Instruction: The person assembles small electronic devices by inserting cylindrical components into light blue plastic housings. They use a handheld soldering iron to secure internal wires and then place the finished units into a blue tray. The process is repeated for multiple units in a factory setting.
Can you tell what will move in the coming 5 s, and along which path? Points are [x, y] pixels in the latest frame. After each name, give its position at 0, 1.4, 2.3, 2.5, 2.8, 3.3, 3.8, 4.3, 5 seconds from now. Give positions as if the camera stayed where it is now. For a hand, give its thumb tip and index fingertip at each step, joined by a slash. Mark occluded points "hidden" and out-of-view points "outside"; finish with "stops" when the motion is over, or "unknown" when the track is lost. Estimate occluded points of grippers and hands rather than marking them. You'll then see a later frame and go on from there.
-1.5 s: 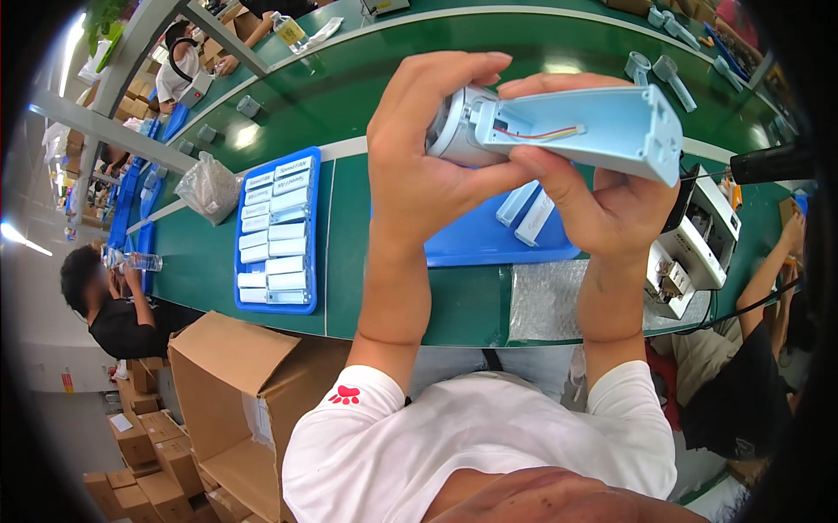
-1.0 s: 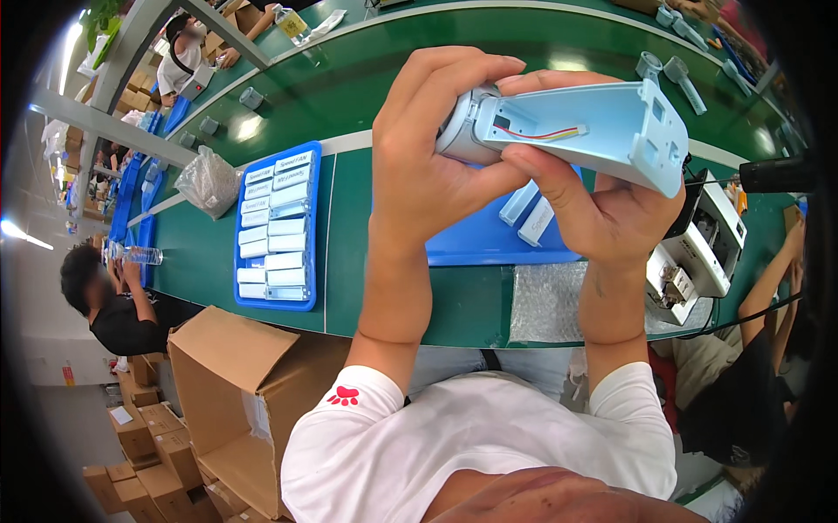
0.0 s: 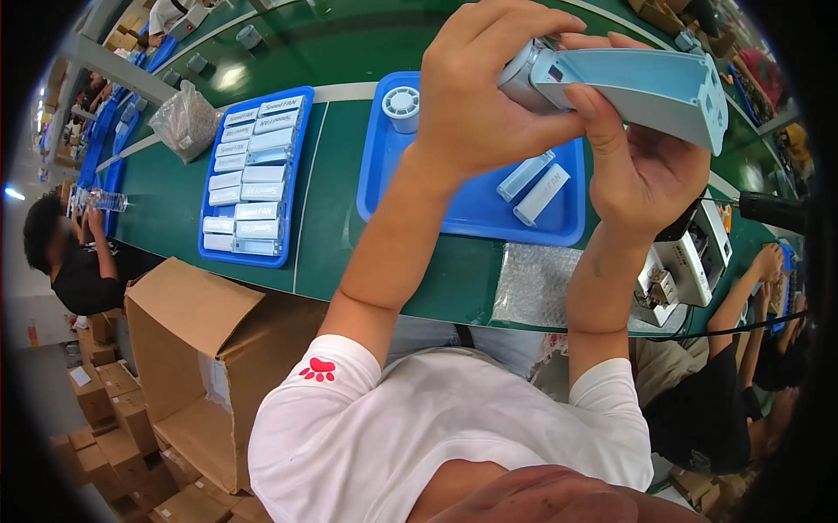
light blue mini fan with handle: [609, 89] [452, 71] [438, 95] stops
light blue cylindrical fan head: [402, 109] [402, 109] [418, 42] [484, 50] [309, 31] [379, 16] [365, 8] [509, 60] [504, 91]
light blue plastic handle housing: [525, 175] [525, 175] [525, 175] [525, 175] [525, 175] [482, 140] [563, 39] [722, 103] [711, 116]
left hand: [591, 95]/[572, 20] [114, 145]/[136, 115] [325, 27]/outside [593, 93]/outside outside outside [412, 5]/outside [562, 89]/outside [487, 48]/[526, 9]
right hand: [577, 88]/[623, 44] [439, 62]/[441, 31] [414, 62]/outside [481, 68]/outside [531, 177]/[510, 130] [488, 155]/[482, 120] [530, 45]/[532, 24] [758, 146]/[748, 67] [734, 193]/[764, 95]

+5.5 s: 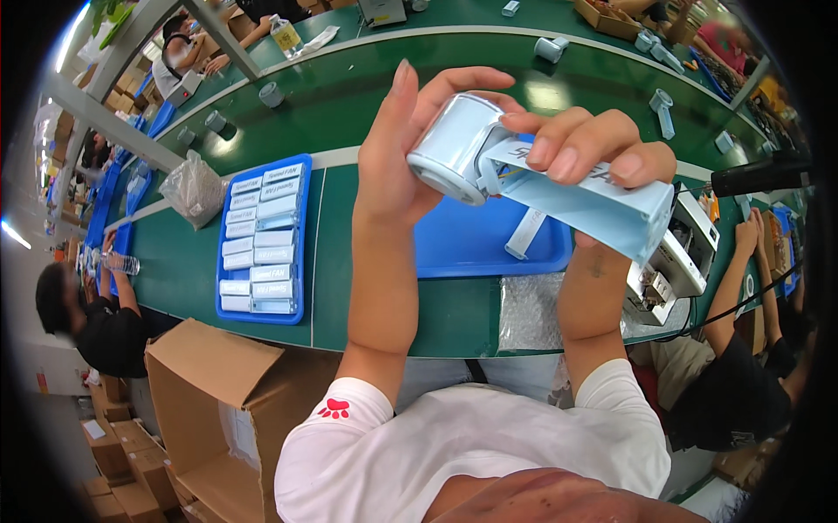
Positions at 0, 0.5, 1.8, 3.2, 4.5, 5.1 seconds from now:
light blue cylindrical fan head: [458, 146] [443, 136] [466, 108] [466, 117] [454, 145] [424, 154]
light blue plastic handle housing: [579, 199] [586, 139] [574, 112] [559, 118] [471, 89] [425, 107]
left hand: [384, 63]/[500, 79] [380, 87]/[462, 44] [349, 68]/[433, 52] [501, 103]/[467, 44] [269, 98]/[253, 63] [178, 177]/[166, 129]
right hand: [575, 253]/[620, 163] [506, 152]/[518, 102] [484, 135]/[509, 79] [471, 137]/[498, 85] [471, 129]/[473, 115] [437, 133]/[440, 129]

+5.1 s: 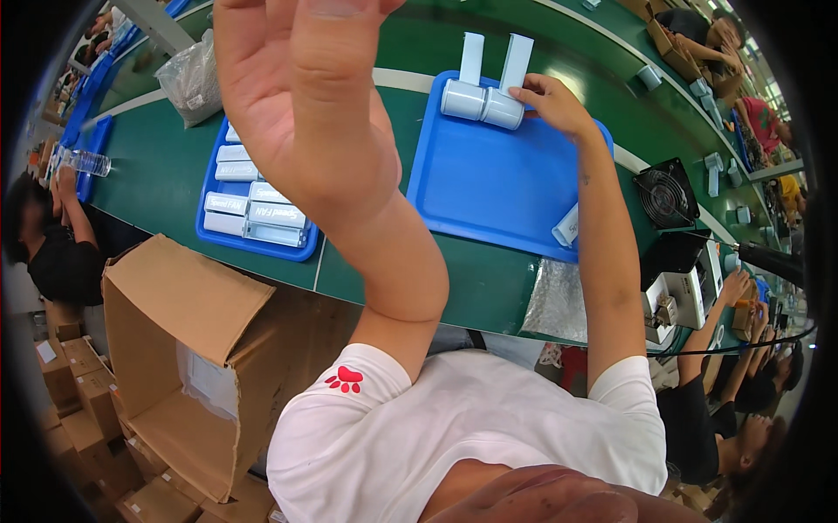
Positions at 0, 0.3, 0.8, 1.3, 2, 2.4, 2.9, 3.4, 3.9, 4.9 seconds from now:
light blue plastic handle housing: [568, 226] [568, 226] [571, 218] [616, 120] [745, 168] [692, 89] [722, 109] [717, 150] [764, 173] [752, 157]
light blue cylindrical fan head: hidden hidden hidden outside outside outside outside [566, 11] [618, 57] [642, 79]
left hand: outside outside [574, 5]/outside [567, 70]/[559, 46] [378, 13]/outside [377, 7]/outside outside outside [641, 67]/outside [663, 98]/[641, 18]
right hand: [510, 91]/[508, 87] [518, 88]/[537, 74] [584, 226]/[578, 198] [608, 122]/[615, 93] [769, 214]/[757, 147] [698, 114]/[695, 78] [668, 127]/[730, 84] [712, 179]/[727, 123] [767, 201]/[733, 117] [725, 168]/[715, 132]

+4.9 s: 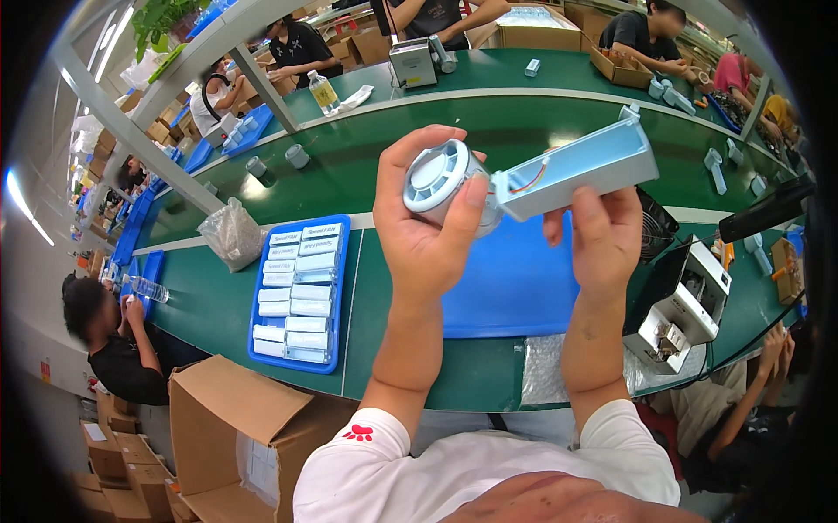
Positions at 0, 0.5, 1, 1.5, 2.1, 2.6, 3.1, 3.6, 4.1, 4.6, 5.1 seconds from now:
light blue plastic handle housing: [576, 170] [568, 187] [579, 186] [580, 188] [565, 188] [560, 209] [561, 197] [557, 222] [561, 212] [573, 153] [552, 175]
light blue cylindrical fan head: [449, 187] [457, 181] [468, 178] [483, 195] [473, 195] [468, 201] [470, 195] [463, 208] [471, 198] [492, 184] [469, 187]
left hand: [484, 183]/[440, 130] [473, 191]/[440, 123] [513, 212]/[457, 126] [541, 231]/[499, 145] [518, 208]/[496, 144] [519, 211]/[503, 158] [524, 203]/[501, 151] [517, 208]/[500, 162] [517, 218]/[499, 153] [522, 215]/[497, 142] [517, 205]/[498, 149]
right hand: [581, 194]/[566, 165] [537, 222]/[554, 186] [541, 215]/[558, 181] [543, 219]/[567, 174] [525, 222]/[548, 173] [521, 237]/[540, 196] [521, 232]/[538, 184] [513, 250]/[524, 198] [519, 237]/[530, 191] [540, 189]/[547, 153] [516, 212]/[527, 174]

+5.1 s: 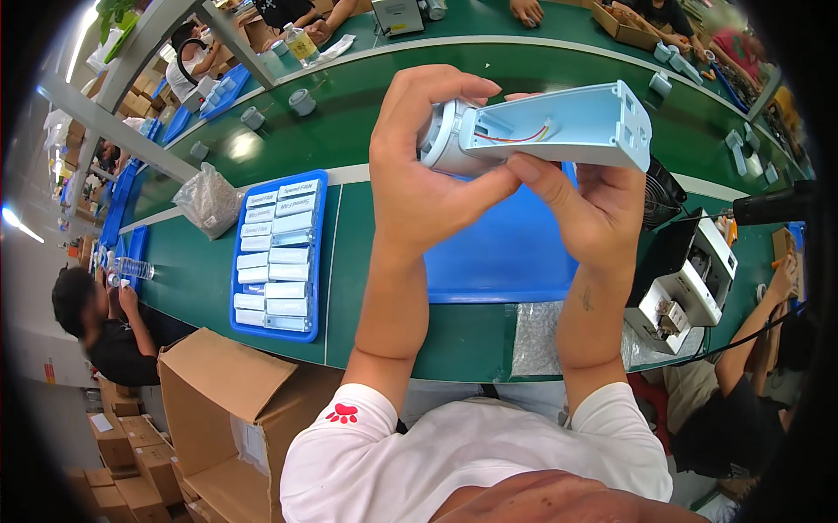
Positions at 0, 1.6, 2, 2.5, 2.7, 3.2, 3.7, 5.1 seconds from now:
light blue plastic handle housing: [558, 127] [572, 88] [565, 98] [560, 97] [569, 99] [586, 103] [503, 133] [483, 115]
light blue cylindrical fan head: [453, 137] [477, 135] [474, 143] [473, 150] [482, 147] [503, 134] [487, 179] [486, 167]
left hand: [513, 160]/[490, 92] [514, 149]/[500, 85] [513, 159]/[492, 94] [513, 164]/[492, 98] [525, 159]/[505, 94] [554, 164]/[529, 96] [390, 178]/[366, 150] [317, 176]/[308, 178]
right hand: [511, 169]/[526, 123] [523, 135]/[528, 93] [509, 158]/[526, 91] [502, 162]/[520, 91] [510, 158]/[526, 89] [568, 104]/[589, 60] [491, 141]/[496, 103] [458, 193]/[445, 133]

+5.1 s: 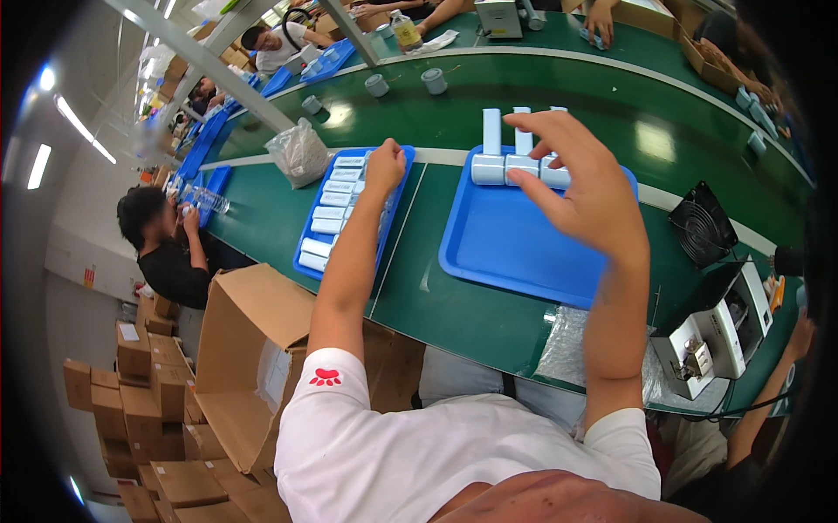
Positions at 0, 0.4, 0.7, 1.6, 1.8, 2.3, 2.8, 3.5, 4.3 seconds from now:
light blue plastic handle housing: hidden [393, 158] [394, 158] [525, 145] [552, 141] [485, 231] [486, 217] [664, 148] [618, 129]
light blue plastic handle housing: hidden hidden hidden [482, 156] [507, 140] [486, 234] [501, 235] stops
light blue cylindrical fan head: [435, 81] [435, 81] [435, 81] [435, 81] [435, 81] [453, 82] [445, 72] [516, 127] [511, 129]
left hand: [405, 153]/[397, 152] [399, 169]/[392, 152] [398, 163]/[395, 153] [484, 111]/[499, 120] [459, 73]/[480, 83] [467, 90]/[441, 73] [437, 66]/[431, 63] [542, 119]/[536, 91] [574, 166]/[546, 96]
right hand: [519, 175]/[515, 123] [504, 193]/[497, 145] [503, 198]/[497, 149] [490, 184]/[516, 107] [526, 173]/[547, 120] [498, 257]/[495, 229] [497, 234]/[492, 215] [631, 160]/[693, 93] [577, 154]/[622, 85]

